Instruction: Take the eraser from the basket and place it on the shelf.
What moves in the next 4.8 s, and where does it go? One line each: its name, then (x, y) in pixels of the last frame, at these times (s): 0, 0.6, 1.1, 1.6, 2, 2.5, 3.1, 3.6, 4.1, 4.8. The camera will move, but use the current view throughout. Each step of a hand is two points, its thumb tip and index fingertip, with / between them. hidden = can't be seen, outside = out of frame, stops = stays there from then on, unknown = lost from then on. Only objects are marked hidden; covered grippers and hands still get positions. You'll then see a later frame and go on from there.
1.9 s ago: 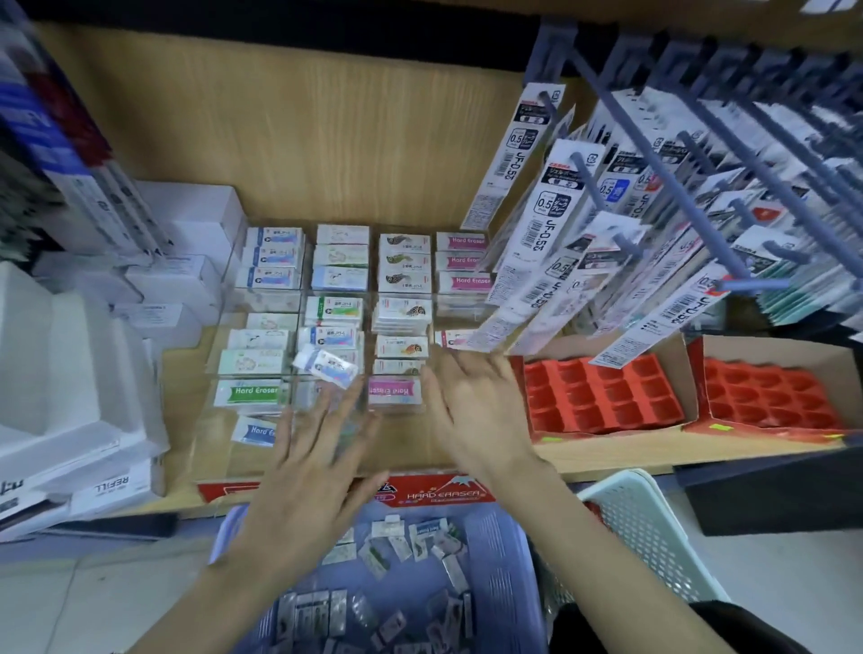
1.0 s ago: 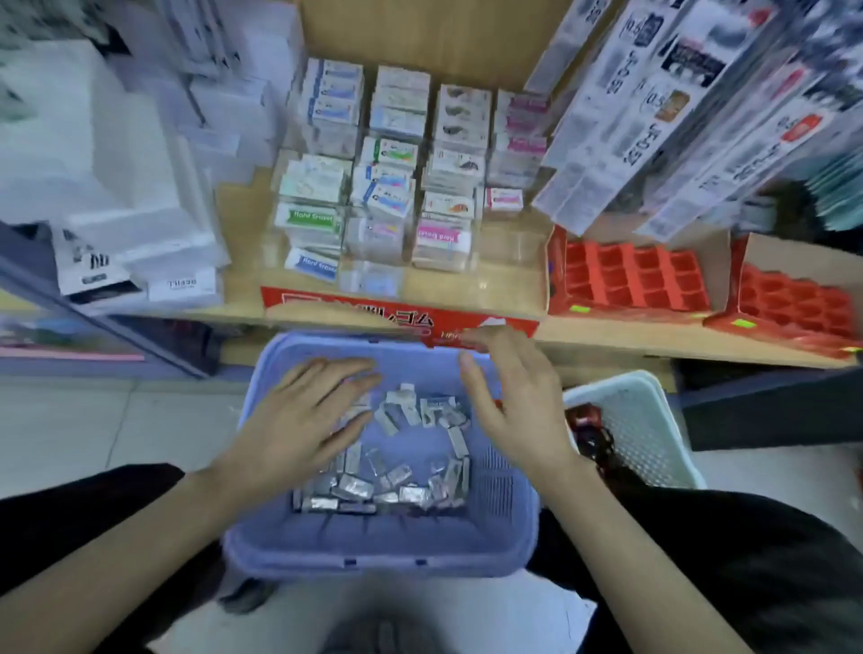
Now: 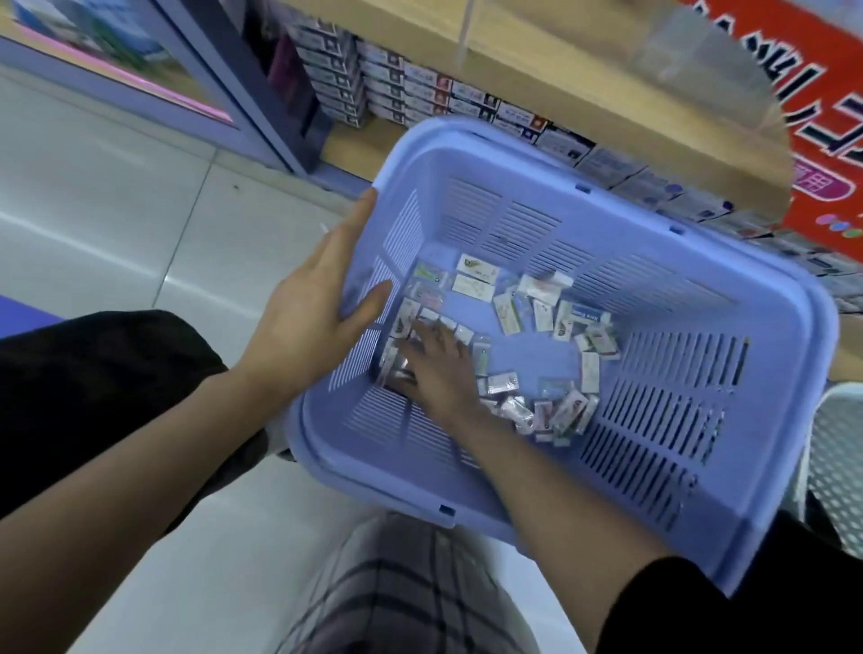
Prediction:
pink Hard Eraser: hidden (390, 365) (390, 361) (441, 356) (649, 300) hidden hidden outside outside outside
green Hard Eraser: hidden (424, 398) (437, 377) (456, 349) (764, 316) hidden hidden hidden hidden hidden
translucent blue eraser: hidden hidden (424, 376) (480, 333) outside hidden hidden hidden hidden hidden
pale blue illustrated eraser: hidden hidden hidden hidden (858, 446) hidden hidden outside outside hidden
left hand: (390, 280)/(366, 187) (390, 278)/(367, 181) (391, 277)/(367, 181) (394, 283)/(368, 184) (690, 463)/(710, 204) unknown
right hand: (393, 381)/(397, 338) (423, 394)/(437, 357) (410, 403)/(408, 365) (456, 349)/(461, 321) (753, 308)/(804, 213) unknown

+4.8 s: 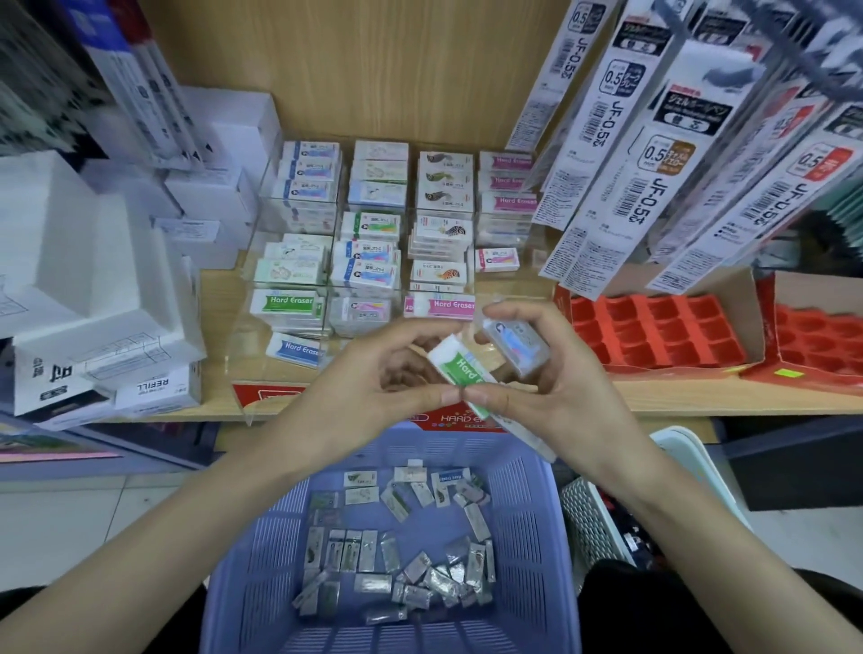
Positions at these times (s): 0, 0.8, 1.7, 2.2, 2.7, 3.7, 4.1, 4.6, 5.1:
green Hard Eraser: (461, 371) (281, 311) (283, 297) stops
translucent blue eraser: (515, 342) (421, 352) (375, 364) (373, 353) (380, 342) (362, 350) stops
pale blue illustrated eraser: (529, 437) (408, 423) (414, 444) hidden hidden (377, 464) (336, 371) (337, 335) (293, 237)
left hand: (460, 398)/(471, 325) (276, 334)/(267, 299) (357, 384)/(370, 333) (356, 362)/(356, 325) (296, 385)/(278, 348) (379, 472)/(385, 422) (354, 401)/(330, 372) (315, 337)/(327, 329) (271, 320)/(226, 274)
right hand: (463, 394)/(475, 318) (374, 369)/(382, 336) (371, 387)/(372, 348) (386, 374)/(382, 331) (385, 356)/(388, 324) (379, 314)/(352, 327) (375, 385)/(384, 343) (350, 347)/(344, 322) (311, 257)/(312, 223)

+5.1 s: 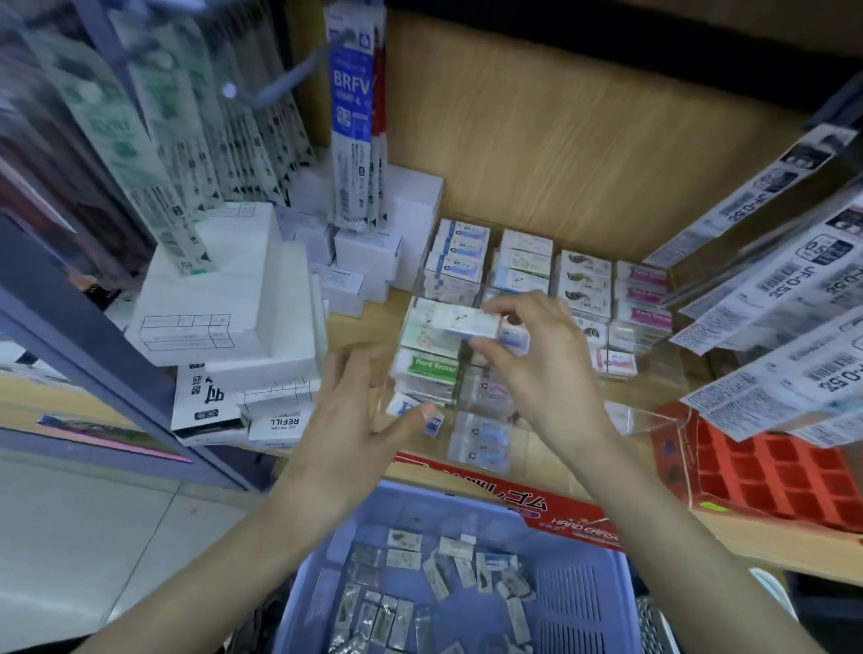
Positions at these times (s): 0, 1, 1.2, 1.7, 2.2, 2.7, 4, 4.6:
pale blue illustrated eraser: (465, 321) hidden hidden hidden hidden (434, 341) stops
white eraser with green stripe: hidden hidden hidden hidden hidden outside (569, 522) (500, 305)
white eraser with green stripe: hidden hidden (380, 627) (387, 625) (395, 623) (505, 629) (480, 474) (394, 378)
white eraser with blue stripe: hidden hidden (364, 621) (373, 621) (383, 621) (477, 624) (452, 468) (362, 375)
left hand: (435, 397)/(406, 347) (351, 628)/(307, 552) (327, 605)/(304, 544) (323, 601)/(306, 546) (325, 604)/(305, 545) (523, 644)/(506, 581) (521, 485)/(518, 457) (425, 367)/(432, 360)
right hand: (472, 340)/(478, 308) outside/(450, 637) outside/(395, 621) outside/(375, 595) (383, 641)/(387, 578) outside/(490, 530) (559, 506)/(547, 470) (500, 317)/(508, 296)

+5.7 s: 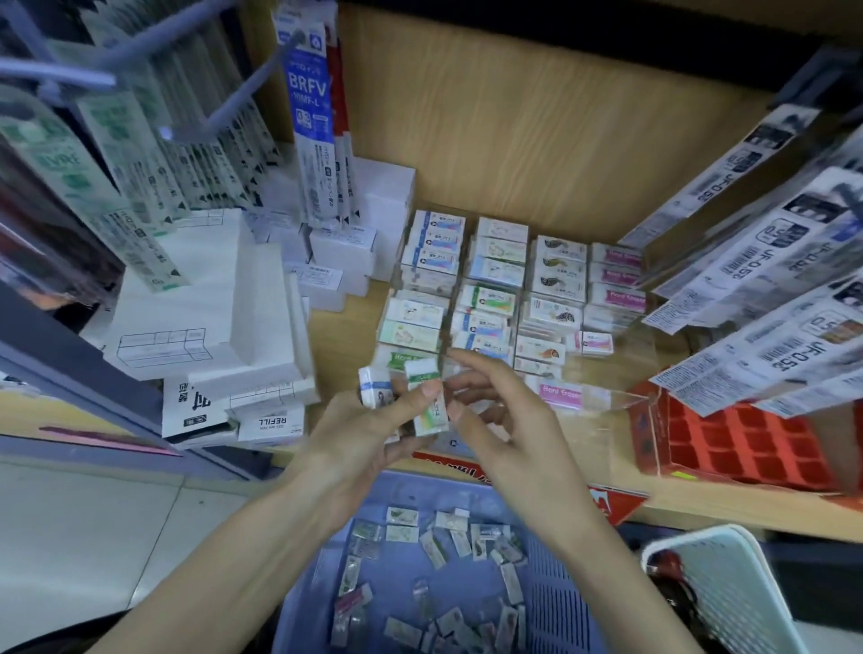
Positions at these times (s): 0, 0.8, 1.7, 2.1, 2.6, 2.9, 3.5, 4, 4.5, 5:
white eraser with green stripe: (426, 395) (519, 308) (485, 299) stops
white eraser with blue stripe: (376, 392) (417, 395) (473, 372) (481, 351) stops
pink Hard Eraser: (353, 599) (353, 599) (353, 599) (353, 599) (353, 599) (353, 599) (353, 599) (379, 617) (342, 628) (365, 624)
left hand: (437, 393)/(438, 376) (434, 337)/(469, 365) (437, 335)/(461, 338) (445, 438)/(454, 372) (437, 443)/(441, 410) (336, 566)/(330, 514) (320, 560)/(307, 520) stops
right hand: (445, 407)/(437, 358) (515, 327)/(531, 276) (482, 399)/(484, 359) (506, 330)/(496, 319) (559, 478)/(530, 467) (436, 618)/(436, 569) (360, 621)/(342, 576) (387, 632)/(383, 583) (368, 647)/(351, 600) (380, 639)/(369, 604)

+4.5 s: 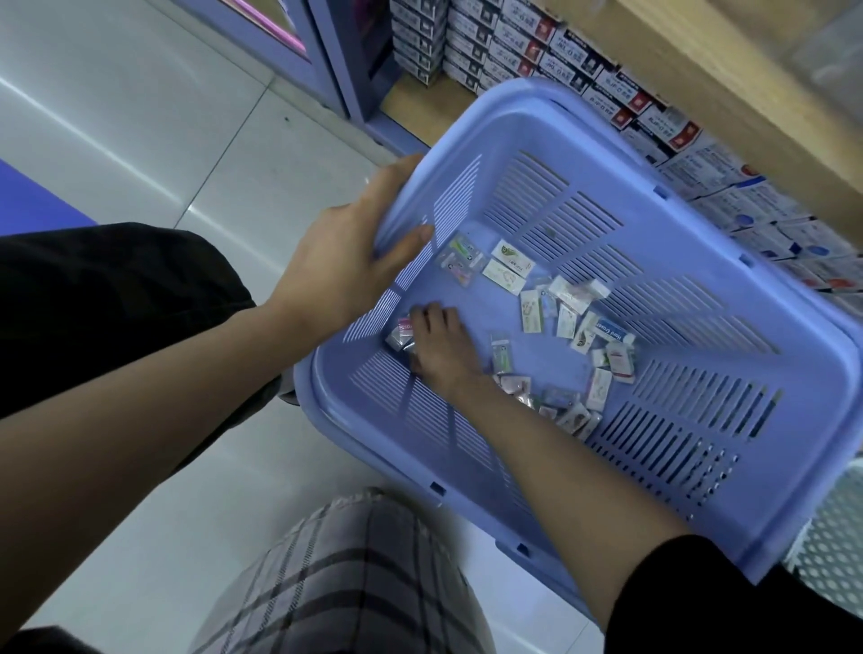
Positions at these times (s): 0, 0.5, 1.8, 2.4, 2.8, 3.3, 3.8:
pink Hard Eraser: (403, 330) (429, 340) hidden hidden hidden hidden hidden
small bunch of wrapped erasers: (399, 341) (417, 335) hidden hidden hidden hidden hidden
right hand: (421, 361)/(419, 313) (437, 361)/(437, 325) outside unknown

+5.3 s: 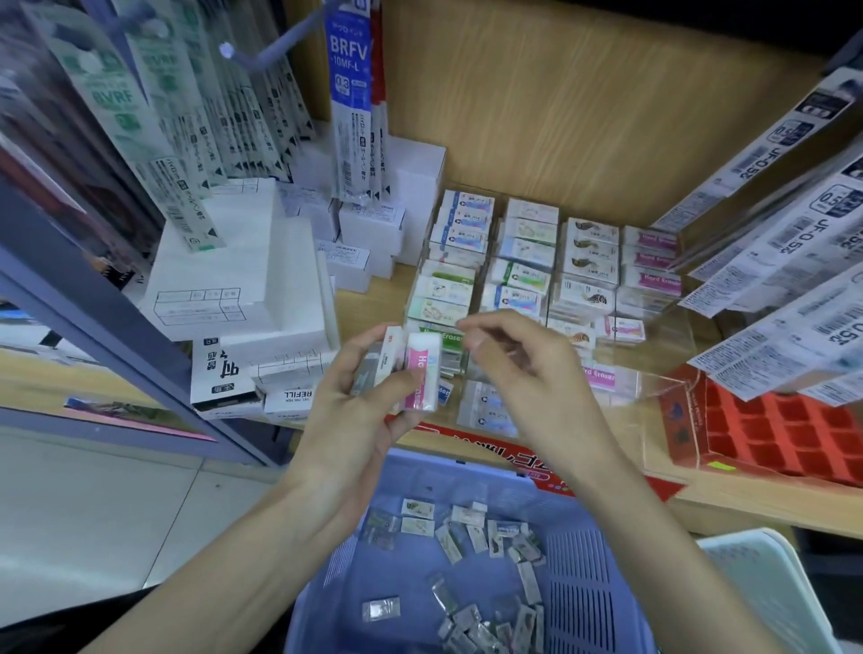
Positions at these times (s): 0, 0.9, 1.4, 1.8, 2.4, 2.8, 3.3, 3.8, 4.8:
pink Hard Eraser: (422, 371) (446, 360) (439, 358) (445, 351) (445, 345) (482, 357) (565, 413) stops
small bunch of wrapped erasers: (384, 360) (402, 349) (398, 346) (402, 342) (402, 340) (416, 336) (492, 385) (476, 390) (483, 387)
left hand: (428, 372)/(408, 321) (446, 361)/(424, 306) (443, 359)/(419, 307) (446, 353)/(422, 301) (445, 345)/(421, 302) (462, 339)/(438, 299) (533, 391)/(516, 346) (509, 377)/(500, 348) (498, 376)/(510, 344)
right hand: (464, 334)/(446, 328) (426, 284)/(454, 276) (449, 279)/(461, 288) (451, 280)/(446, 253) (432, 389)/(441, 335) (482, 393)/(486, 340) (581, 424)/(578, 393) (571, 452)/(585, 441) (581, 389)/(593, 359)

